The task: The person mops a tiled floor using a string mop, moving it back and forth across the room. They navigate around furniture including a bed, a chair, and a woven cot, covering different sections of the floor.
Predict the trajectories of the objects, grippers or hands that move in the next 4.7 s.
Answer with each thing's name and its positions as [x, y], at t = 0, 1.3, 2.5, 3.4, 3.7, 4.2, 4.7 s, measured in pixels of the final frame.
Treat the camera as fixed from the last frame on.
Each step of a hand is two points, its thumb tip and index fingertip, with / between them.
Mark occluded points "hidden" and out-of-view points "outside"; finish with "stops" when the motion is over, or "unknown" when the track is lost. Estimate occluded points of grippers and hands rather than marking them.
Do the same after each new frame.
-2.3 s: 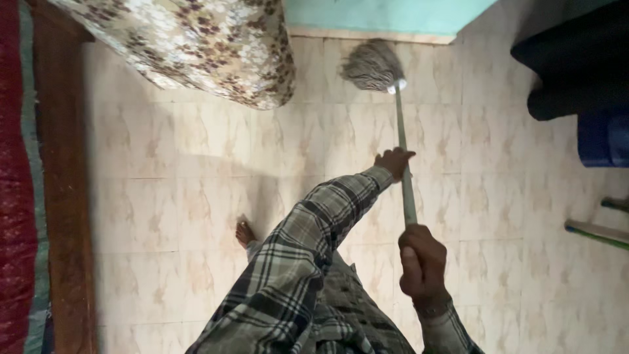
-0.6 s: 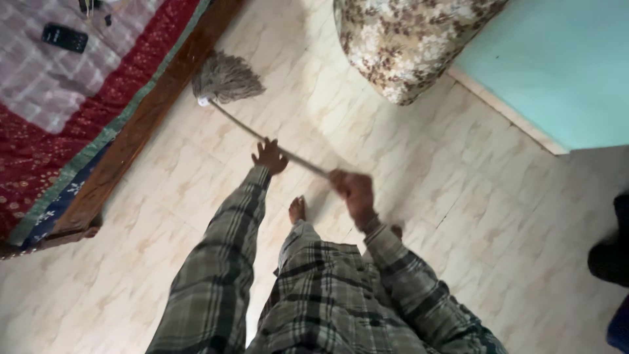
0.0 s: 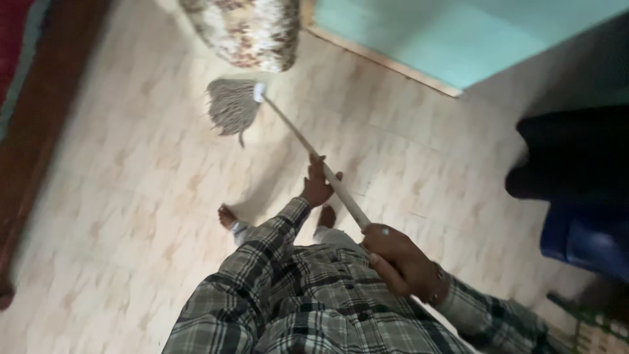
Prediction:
grey string mop with long handle: [259, 92] [344, 142] [57, 194] [463, 119] [557, 164] [560, 235] [440, 179]
left hand: [341, 178]/[324, 158] [446, 265]/[453, 253] [207, 215]/[193, 205] [440, 218]/[456, 209] [468, 238]/[489, 236] [499, 311]/[516, 317] [488, 319]/[510, 318]
right hand: [374, 256]/[377, 261] [529, 294]/[514, 293] [179, 290]/[193, 290] [507, 309]/[515, 314] [520, 293]/[523, 301] outside outside

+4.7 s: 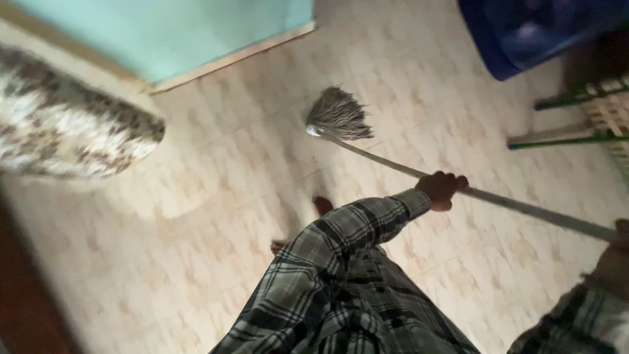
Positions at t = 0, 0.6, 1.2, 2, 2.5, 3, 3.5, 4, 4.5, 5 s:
grey string mop with long handle: [314, 130] [115, 245] outside [236, 191] [225, 214] [160, 302] outside outside outside [171, 281]
left hand: [447, 200]/[463, 184] [238, 185]/[228, 169] [159, 301]/[147, 308] [311, 217]/[293, 199] [268, 332]/[303, 282] outside outside outside outside outside
right hand: outside [296, 112]/[294, 132] outside [312, 298]/[318, 290] [284, 225]/[277, 215] [209, 304]/[206, 302] outside outside outside [240, 300]/[243, 289]

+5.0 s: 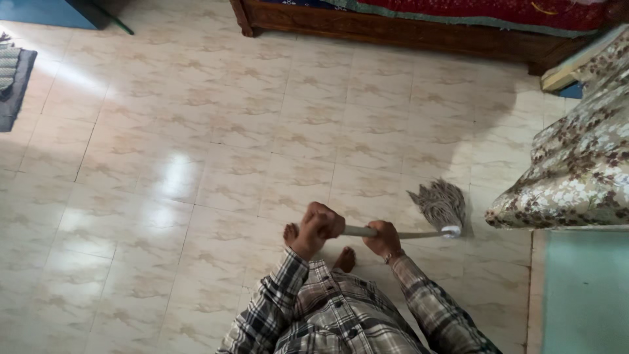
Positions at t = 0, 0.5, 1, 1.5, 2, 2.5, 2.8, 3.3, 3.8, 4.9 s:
grey string mop with long handle: [450, 232] [325, 170] [223, 71] [243, 7] outside outside outside outside outside outside
left hand: [328, 212]/[316, 231] [217, 208]/[209, 205] [211, 187]/[201, 194] [245, 125]/[237, 127] [264, 106]/[259, 108] [206, 80]/[198, 86] [138, 79]/[128, 87] [179, 110]/[178, 113] [111, 46]/[125, 67] [316, 58]/[330, 61]
right hand: [362, 229]/[369, 236] [277, 189]/[289, 197] [240, 147]/[243, 149] [262, 100]/[267, 114] [267, 109]/[261, 94] [200, 87]/[211, 84] [152, 87]/[160, 86] [190, 100]/[196, 102] [170, 81]/[175, 78] [335, 80]/[340, 82]

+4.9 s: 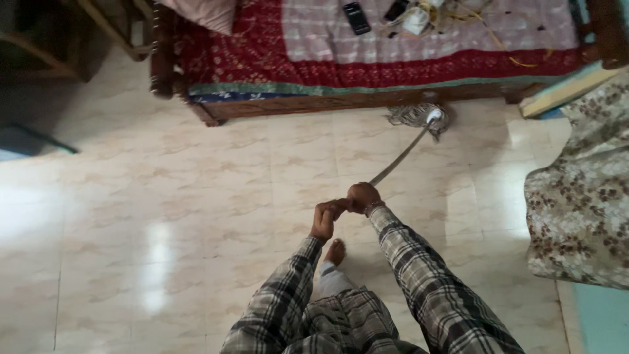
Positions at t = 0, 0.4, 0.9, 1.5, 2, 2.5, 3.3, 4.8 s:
grey string mop with long handle: [433, 116] [515, 153] [521, 214] [357, 215] [117, 229] [96, 233] [373, 232] [354, 334]
left hand: [332, 207]/[346, 204] [393, 192]/[401, 197] [419, 203]/[414, 208] [299, 254]/[294, 264] [106, 324]/[111, 349] outside/[21, 327] [162, 303]/[187, 311] outside
right hand: [348, 204]/[353, 204] [399, 194]/[410, 203] [410, 209]/[420, 214] [303, 234]/[308, 219] [128, 280]/[124, 262] [124, 267]/[131, 254] [285, 253]/[290, 256] [282, 311]/[291, 286]

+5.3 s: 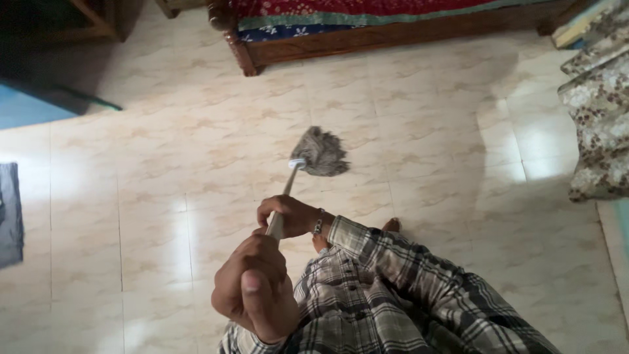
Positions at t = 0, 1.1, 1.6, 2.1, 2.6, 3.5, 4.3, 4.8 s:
grey string mop with long handle: [297, 163] [540, 226] outside [586, 291] [402, 284] [414, 300] outside outside
left hand: [252, 268]/[277, 282] [379, 238]/[386, 252] [598, 272]/[584, 274] outside outside outside outside outside
right hand: [259, 234]/[267, 225] [410, 236]/[418, 238] [546, 263]/[550, 267] [515, 284]/[511, 277] [348, 304]/[355, 296] [302, 339]/[315, 338] [508, 323]/[513, 327] outside

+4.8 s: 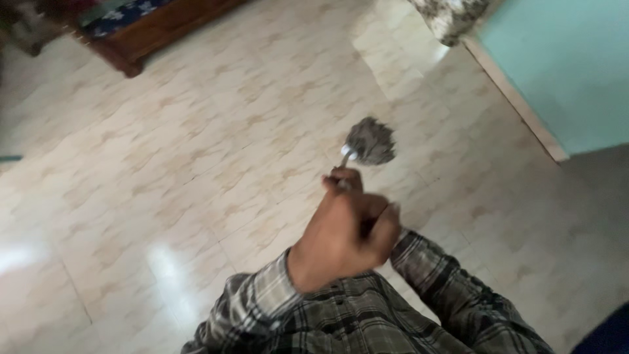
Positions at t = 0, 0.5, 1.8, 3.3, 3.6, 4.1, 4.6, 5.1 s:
grey string mop with long handle: [349, 152] [127, 320] [455, 132] outside outside [428, 283] [514, 166] [562, 177]
left hand: [391, 218]/[376, 244] outside [386, 179]/[386, 199] outside outside outside [496, 303]/[494, 315] [557, 277]/[540, 291]
right hand: [345, 185]/[332, 183] [195, 338]/[199, 324] [387, 176]/[398, 176] outside outside [401, 332]/[402, 325] [452, 244]/[461, 241] [478, 223]/[491, 222]

